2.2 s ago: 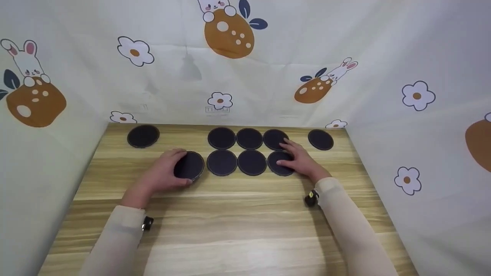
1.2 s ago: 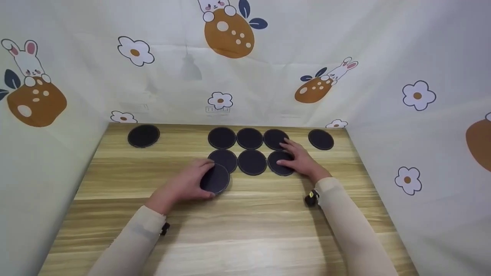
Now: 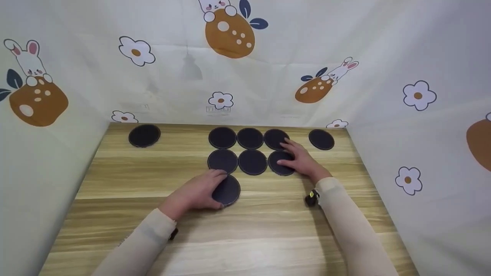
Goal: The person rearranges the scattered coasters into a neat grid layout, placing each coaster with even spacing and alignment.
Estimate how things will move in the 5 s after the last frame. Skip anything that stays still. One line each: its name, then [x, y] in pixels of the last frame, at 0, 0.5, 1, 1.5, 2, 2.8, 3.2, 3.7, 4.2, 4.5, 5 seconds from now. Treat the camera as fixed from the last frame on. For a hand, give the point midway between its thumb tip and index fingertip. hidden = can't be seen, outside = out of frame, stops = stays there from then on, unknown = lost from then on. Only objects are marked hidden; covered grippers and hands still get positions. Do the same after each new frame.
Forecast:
round black coaster: [144, 136] [144, 136] [144, 136] [144, 136] [144, 136] [148, 135] [145, 134] [147, 133] [147, 134] [148, 134] [160, 135]
left hand: [222, 192] [223, 193] [223, 194] [223, 194] [221, 187] [155, 137] [144, 134] [145, 135] [146, 137] [146, 139] [160, 139]

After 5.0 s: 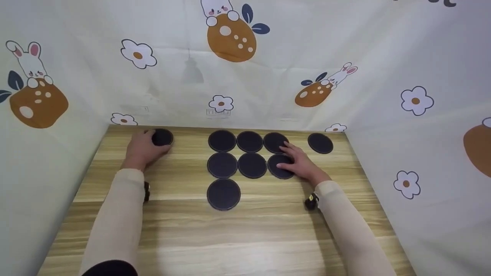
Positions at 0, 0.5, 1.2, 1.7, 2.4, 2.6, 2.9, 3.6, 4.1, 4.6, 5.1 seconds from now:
round black coaster: [160, 138] [177, 138] [204, 143] [221, 149] [238, 159] [243, 163] [252, 169] [261, 183] [262, 188] [261, 193] [259, 193]
left hand: [159, 141] [175, 141] [202, 145] [221, 152] [238, 163] [243, 167] [251, 173] [261, 186] [262, 192] [261, 196] [261, 197]

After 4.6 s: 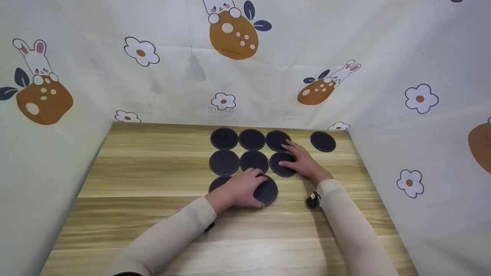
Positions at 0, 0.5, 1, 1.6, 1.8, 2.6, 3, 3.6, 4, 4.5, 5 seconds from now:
left hand: [263, 194] [262, 195] [262, 195] [261, 195] [261, 196] [238, 181] [219, 176] [215, 180] unknown

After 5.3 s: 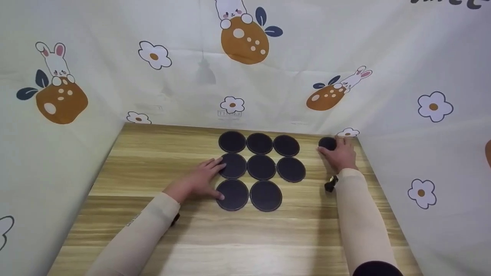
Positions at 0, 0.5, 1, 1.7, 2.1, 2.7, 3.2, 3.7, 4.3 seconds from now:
round black coaster: [329, 145] [329, 146] [328, 149] [319, 158] [313, 171] [302, 189] [298, 194] stops
right hand: [325, 145] [324, 148] [323, 150] [312, 162] [305, 174] [294, 193] [290, 197] stops

